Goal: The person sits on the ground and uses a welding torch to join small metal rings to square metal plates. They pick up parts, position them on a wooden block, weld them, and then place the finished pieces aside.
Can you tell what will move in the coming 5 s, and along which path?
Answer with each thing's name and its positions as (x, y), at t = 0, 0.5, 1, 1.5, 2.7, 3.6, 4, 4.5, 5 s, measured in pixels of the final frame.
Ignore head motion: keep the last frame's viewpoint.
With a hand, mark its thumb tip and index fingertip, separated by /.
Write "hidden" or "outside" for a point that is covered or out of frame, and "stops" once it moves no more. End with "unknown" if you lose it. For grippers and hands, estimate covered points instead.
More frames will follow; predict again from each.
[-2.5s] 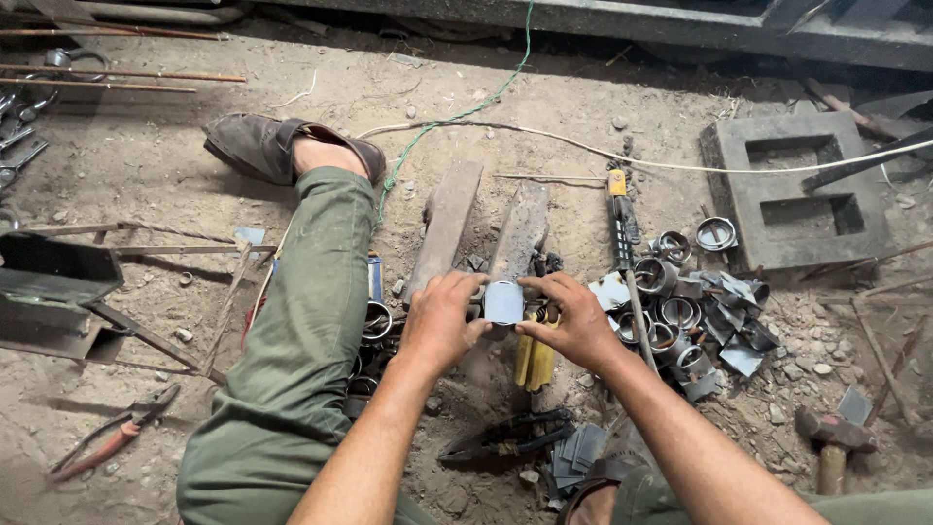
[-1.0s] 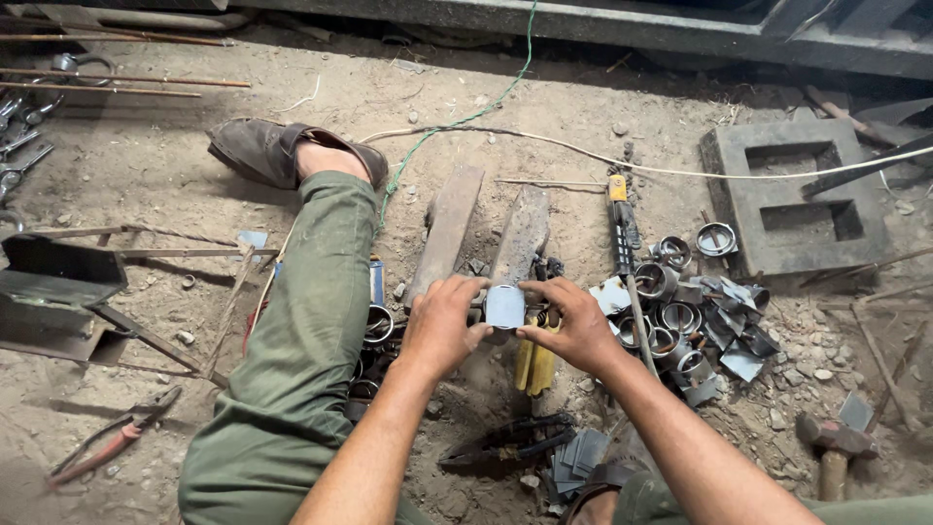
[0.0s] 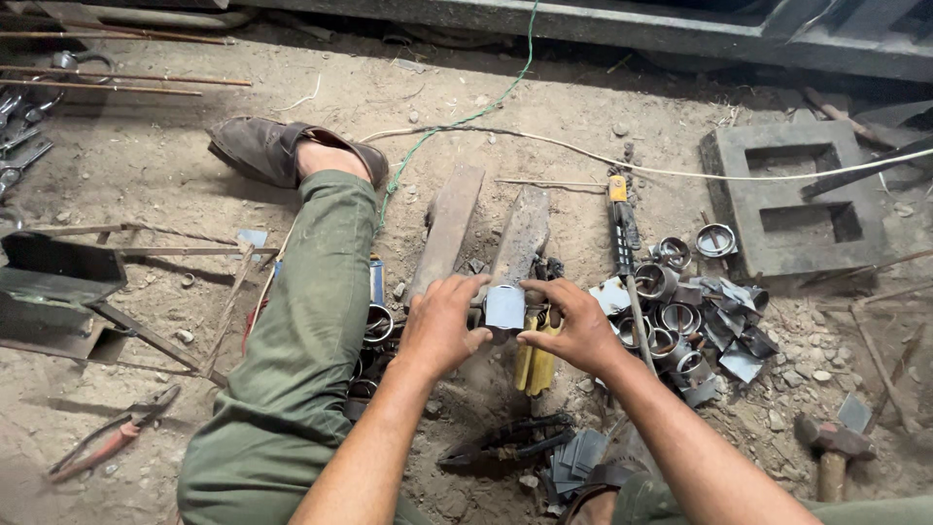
yellow and black welding electrode holder: (621, 223) (621, 223) (621, 223) (621, 223) (621, 223) (625, 223) (625, 224) (626, 225) (642, 227)
left hand: (489, 339)/(485, 279) (468, 321)/(472, 267) (486, 328)/(482, 270) (496, 336)/(497, 279) (478, 324)/(480, 258) (496, 342)/(495, 284) stops
right hand: (519, 341)/(524, 283) (543, 321)/(556, 262) (567, 304)/(582, 264) (522, 341)/(524, 282) (577, 278)/(595, 248) (620, 238)/(628, 257) (621, 238)/(629, 257) (628, 236)/(627, 251) (664, 225)/(657, 238)

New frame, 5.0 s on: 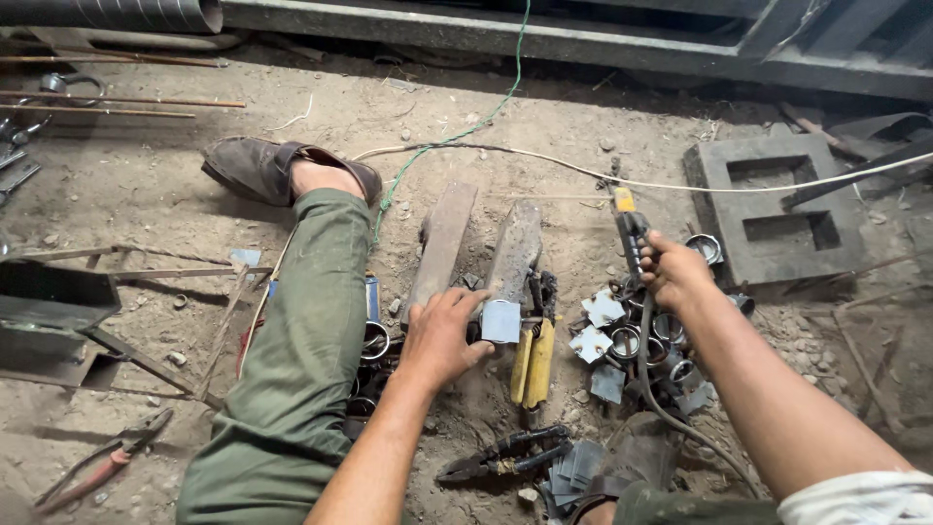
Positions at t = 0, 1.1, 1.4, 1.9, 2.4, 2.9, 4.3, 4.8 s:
yellow and black welding electrode holder: (633, 233) outside (910, 345) (879, 396) (907, 394) (827, 437) (747, 396) (713, 400)
dark-handled pliers: (500, 465) (500, 465) (500, 465) (502, 464) (582, 445) (778, 472) (486, 374) (491, 377)
left hand: (491, 353)/(488, 292) (484, 330)/(473, 273) (516, 351)/(502, 325) (531, 448)/(529, 432) (611, 477)/(589, 429) outside (495, 422)/(452, 367) (498, 426)/(458, 361)
right hand: (653, 231)/(647, 244) outside outside/(925, 355) (924, 434)/(848, 355) (926, 419)/(862, 352) (884, 425)/(790, 382) (685, 416)/(720, 369) (658, 419)/(692, 369)

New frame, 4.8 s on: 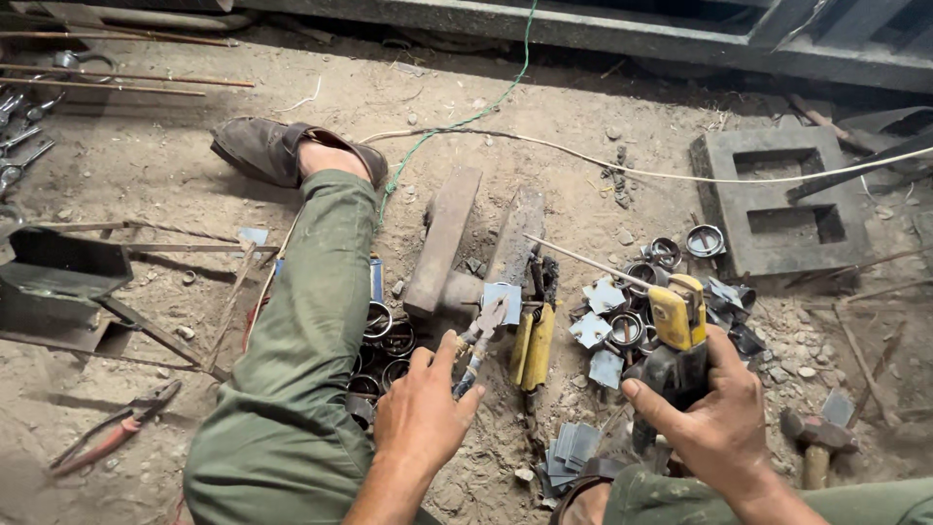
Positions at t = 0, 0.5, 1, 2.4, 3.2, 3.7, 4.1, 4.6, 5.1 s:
yellow and black welding electrode holder: (676, 360) (663, 366) (649, 375) (658, 377) (670, 375) (660, 375) (670, 373) (660, 374) (678, 376)
right hand: (630, 384)/(665, 338) (618, 392)/(648, 353) (609, 401)/(638, 355) (615, 400)/(643, 348) (629, 400)/(660, 351) (623, 403)/(647, 358) (629, 398)/(658, 354) (622, 400)/(647, 354) (630, 397)/(664, 361)

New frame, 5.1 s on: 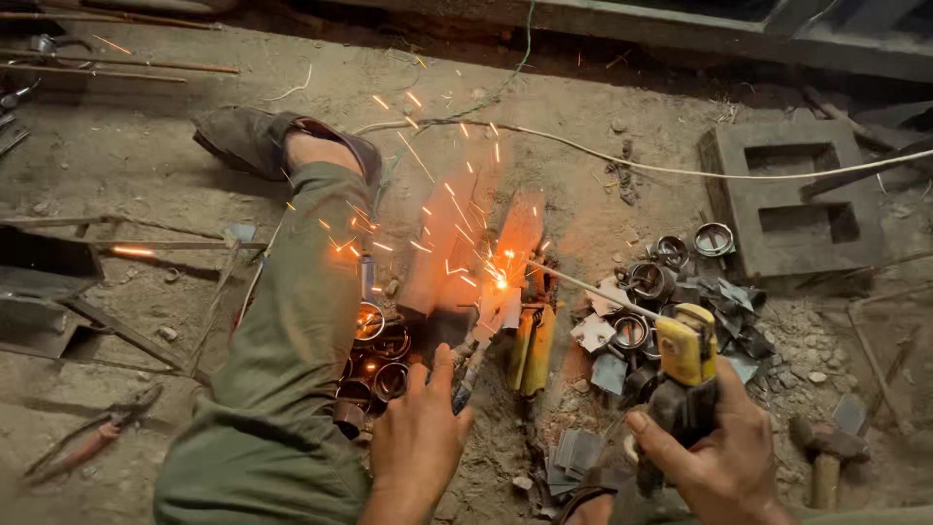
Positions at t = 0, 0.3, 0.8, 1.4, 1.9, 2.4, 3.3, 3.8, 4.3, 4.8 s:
yellow and black welding electrode holder: (685, 391) (671, 393) (666, 393) (685, 392) (719, 476) (677, 457) (670, 451) (696, 457) (680, 457) (641, 459)
right hand: (635, 412)/(670, 374) (628, 417)/(658, 372) (623, 420)/(651, 371) (639, 415)/(679, 372) (665, 476)/(706, 423) (630, 479)/(671, 422) (628, 478)/(660, 424) (645, 474)/(682, 424) (631, 473)/(666, 408) (602, 478)/(627, 401)

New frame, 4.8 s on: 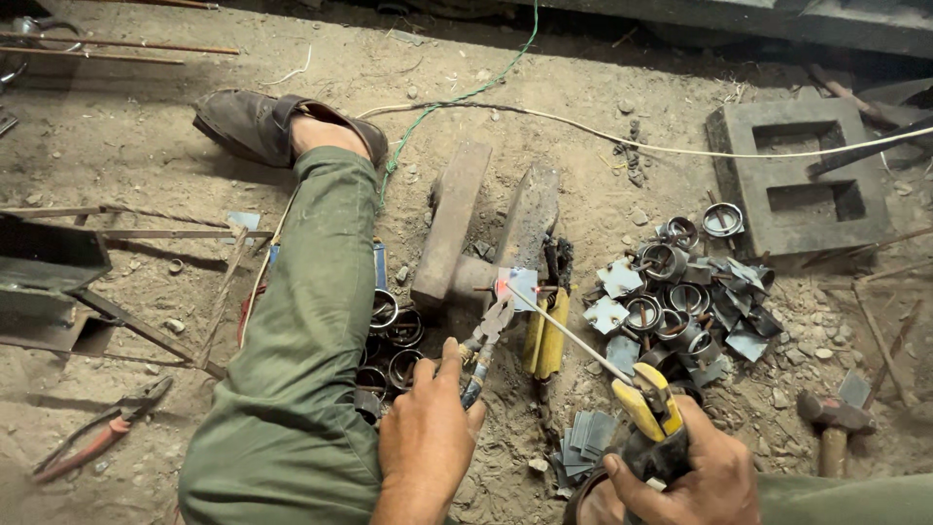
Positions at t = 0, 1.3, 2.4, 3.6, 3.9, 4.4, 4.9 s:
yellow and black welding electrode holder: (655, 439) (640, 439) (686, 468) (671, 474) (675, 474) (689, 479) (678, 474)
left hand: (482, 411)/(448, 338) (481, 414)/(446, 339) (481, 410)/(449, 338) (479, 418)/(448, 338) (457, 416)/(450, 336) (476, 416)/(447, 339) (480, 419)/(454, 338)
right hand: (615, 458)/(640, 382) (605, 460)/(632, 394) (647, 478)/(678, 420) (639, 487)/(661, 429) (635, 495)/(658, 426) (656, 487)/(679, 428) (644, 489)/(669, 425)

